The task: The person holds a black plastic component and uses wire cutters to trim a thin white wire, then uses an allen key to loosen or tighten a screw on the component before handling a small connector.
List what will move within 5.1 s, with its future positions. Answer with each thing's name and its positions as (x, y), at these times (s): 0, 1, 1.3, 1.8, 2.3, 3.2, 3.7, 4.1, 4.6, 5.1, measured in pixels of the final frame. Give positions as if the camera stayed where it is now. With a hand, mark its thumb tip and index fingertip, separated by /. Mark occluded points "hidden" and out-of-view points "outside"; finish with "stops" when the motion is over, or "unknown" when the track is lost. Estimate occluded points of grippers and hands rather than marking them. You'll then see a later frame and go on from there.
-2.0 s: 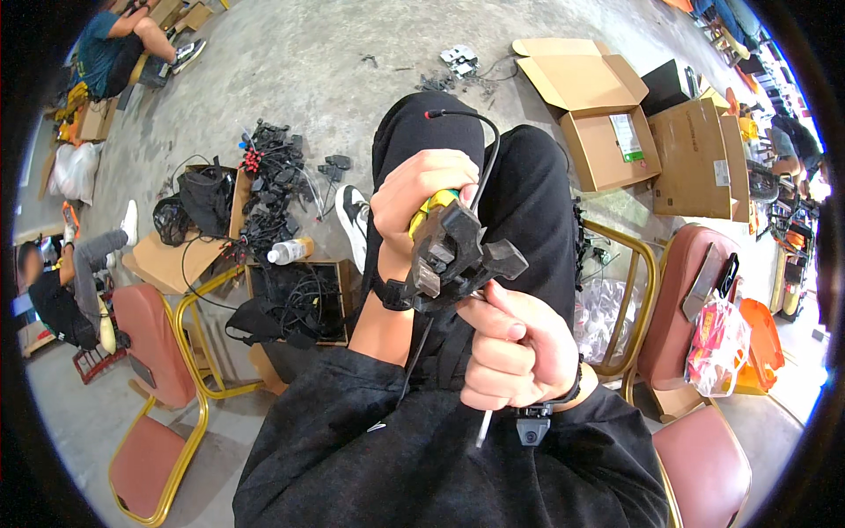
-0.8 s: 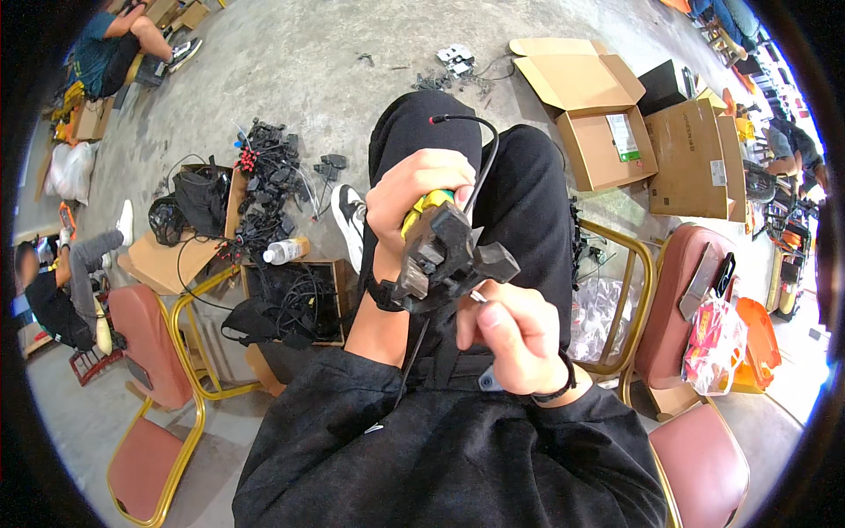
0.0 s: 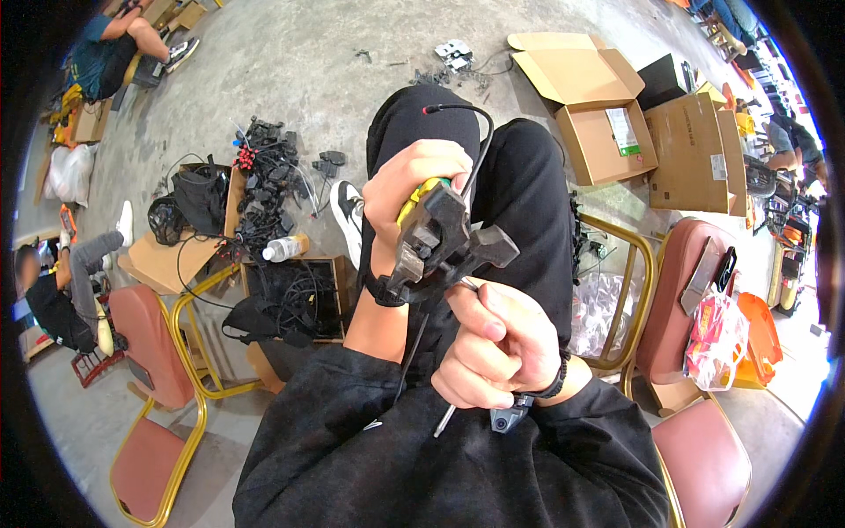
silver allen key: (473, 362) (471, 360) (482, 299) (481, 298) (482, 366) (487, 289) (480, 325) (479, 302) stops
left hand: (462, 175)/(454, 166) (468, 179)/(460, 171) (472, 184)/(462, 175) (465, 179)/(456, 172) (468, 178)/(460, 170) (469, 179)/(461, 172) (472, 184)/(464, 174) stops
right hand: (490, 277)/(502, 334) (497, 286)/(500, 340) (465, 295)/(458, 311) (485, 305)/(466, 352) (496, 286)/(507, 341) (461, 293)/(457, 281) (487, 294)/(471, 349) (466, 300)/(471, 330) (482, 291)/(467, 335) (462, 300)/(465, 325)

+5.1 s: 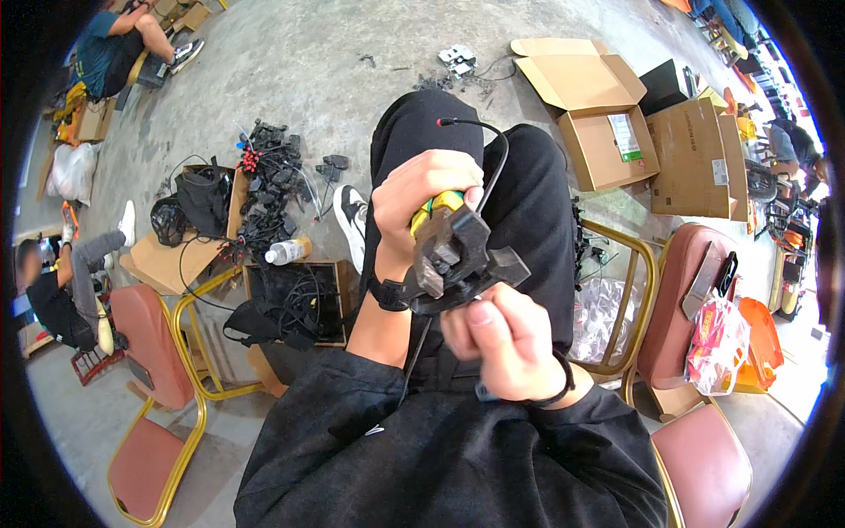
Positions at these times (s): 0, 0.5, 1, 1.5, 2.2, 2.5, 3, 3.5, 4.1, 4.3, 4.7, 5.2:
yellow-handled pliers: (434, 220) (435, 215) (430, 217) (436, 213) (438, 212) (435, 211) (439, 212) (448, 209) (428, 209) (435, 211) stops
black plastic component with cable: (466, 265) (468, 260) (460, 262) (469, 256) (475, 256) (470, 256) (472, 255) (485, 251) (461, 254) (470, 255) stops
silver allen key: (482, 301) (485, 300) (478, 298) (486, 299) (493, 367) (473, 338) (490, 294) (494, 361) (490, 292) (476, 327) (493, 366) (473, 341)
left hand: (480, 189)/(473, 178) (478, 189)/(470, 175) (479, 189)/(468, 178) (478, 188)/(470, 174) (468, 175)/(468, 169) (474, 182)/(468, 172) (477, 185)/(471, 173) (482, 186)/(476, 171) (478, 187)/(468, 173) (480, 188)/(471, 174) (468, 185)/(470, 171) (478, 185)/(470, 172)
right hand: (467, 303)/(469, 328) (488, 292)/(476, 345) (460, 307)/(460, 316) (480, 304)/(458, 316) (503, 271)/(523, 328) (492, 280)/(485, 330) (482, 301)/(458, 321) (514, 276)/(520, 333) (488, 302)/(469, 325) (500, 286)/(488, 337) (504, 269)/(527, 329) (504, 274)/(498, 334)

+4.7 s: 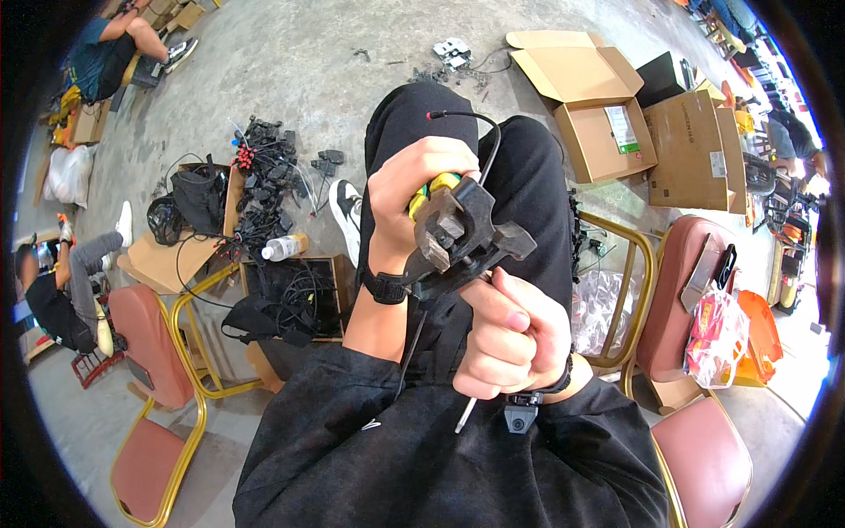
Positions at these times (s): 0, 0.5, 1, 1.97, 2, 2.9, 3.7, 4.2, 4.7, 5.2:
yellow-handled pliers: (433, 203) (430, 203) (429, 206) (431, 205) (429, 204) (428, 204) (421, 202) stops
black plastic component with cable: (470, 246) (466, 245) (463, 251) (468, 249) (465, 249) (465, 248) (458, 246) (455, 244) (444, 243) (453, 246)
silver allen key: (488, 359) (468, 334) (482, 286) (468, 332) (466, 324) (477, 337) (471, 301) (482, 282) (479, 295) (481, 288)
right hand: (499, 261)/(522, 321) (499, 266)/(493, 327) (473, 294)/(447, 301) (495, 268)/(488, 325) (492, 270)/(478, 324) (501, 267)/(494, 335) (494, 269)/(450, 308) (489, 291)/(456, 316) (451, 299)/(437, 278) (480, 301)/(455, 297)

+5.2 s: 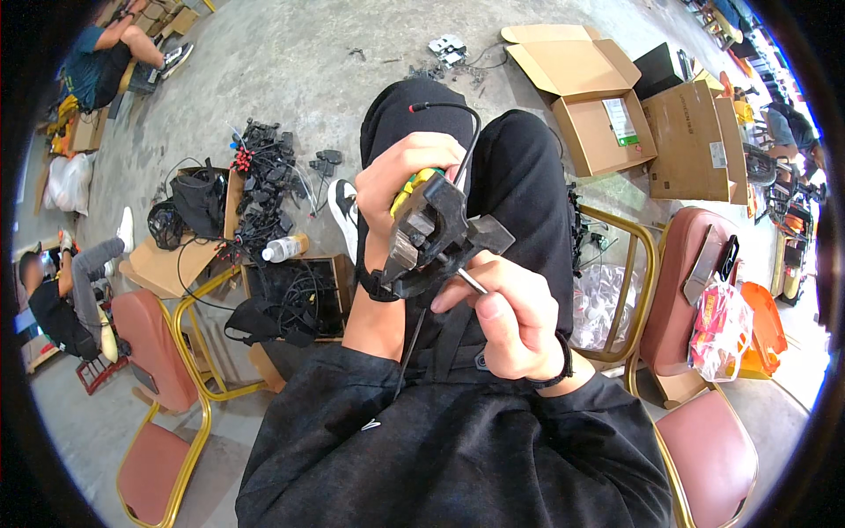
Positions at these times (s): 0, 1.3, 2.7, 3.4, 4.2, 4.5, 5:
silver allen key: (475, 285) (468, 319) (484, 357) (468, 352) (472, 281) stops
right hand: (474, 298)/(449, 295) (506, 271)/(491, 327) (491, 262)/(513, 319) (501, 261)/(501, 325) (471, 292)/(446, 288) (470, 300)/(451, 314) (468, 288)/(454, 276)

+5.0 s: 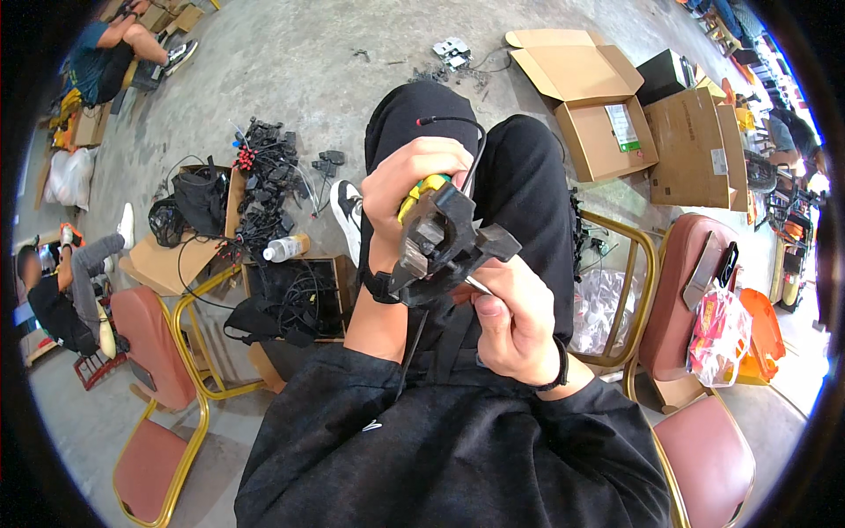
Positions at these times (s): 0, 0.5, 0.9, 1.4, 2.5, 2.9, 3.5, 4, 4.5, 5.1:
black plastic component with cable: (454, 249) (458, 247) (462, 249) (455, 252) (472, 250) (460, 248) stops
silver allen key: (482, 288) (483, 334) (485, 360) (484, 290) (488, 346) (487, 286) (494, 354) (492, 285) (481, 343) (494, 369)
right hand: (473, 291)/(459, 279) (508, 281)/(480, 337) (505, 270)/(514, 342) (463, 292)/(466, 291) (513, 275)/(523, 339) (461, 291)/(476, 280) (501, 263)/(519, 330) (499, 282)/(488, 328) (510, 273)/(515, 342) (502, 267)/(528, 339)

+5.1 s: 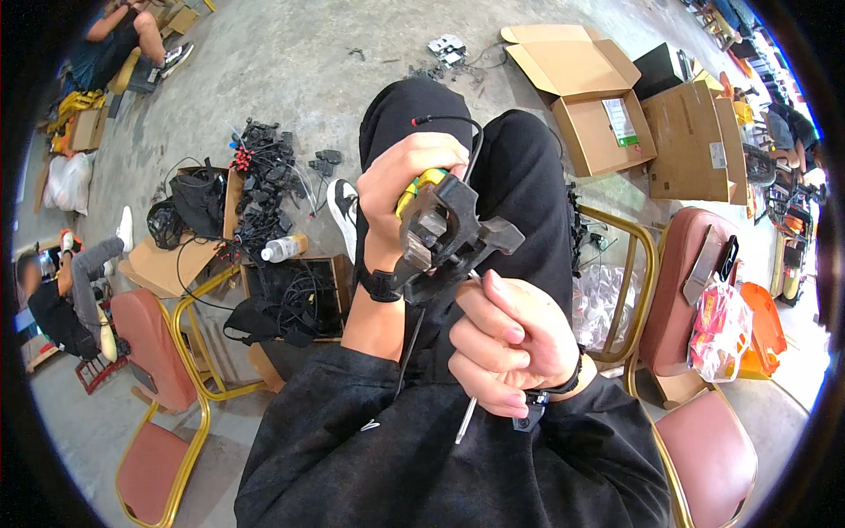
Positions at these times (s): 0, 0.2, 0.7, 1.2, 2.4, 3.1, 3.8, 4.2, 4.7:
yellow-handled pliers: (420, 199) (419, 198) (415, 199) (420, 201) (423, 198) (424, 198) (419, 197) (447, 238) (462, 253)
black plastic component with cable: (458, 244) (457, 244) (452, 244) (460, 245) (462, 241) (461, 241) (457, 242) (483, 285) (490, 298)
silver allen key: (488, 367) (500, 371) (477, 283) (476, 327) (485, 279) (476, 300) (472, 298) (490, 364) (479, 357)
left hand: (462, 168)/(456, 156) (461, 169)/(452, 154) (462, 168)/(453, 156) (464, 169)/(455, 157) (463, 171)/(452, 157) (466, 171)/(458, 157) (461, 169)/(452, 155) (479, 177)/(470, 174) (488, 195)/(477, 187)
right hand: (496, 264)/(524, 337) (489, 263)/(526, 326) (454, 284)/(470, 285) (501, 280)/(498, 341) (462, 292)/(469, 295) (479, 280)/(480, 321) (477, 282)/(470, 331) (509, 296)/(531, 356) (485, 323)/(494, 318)

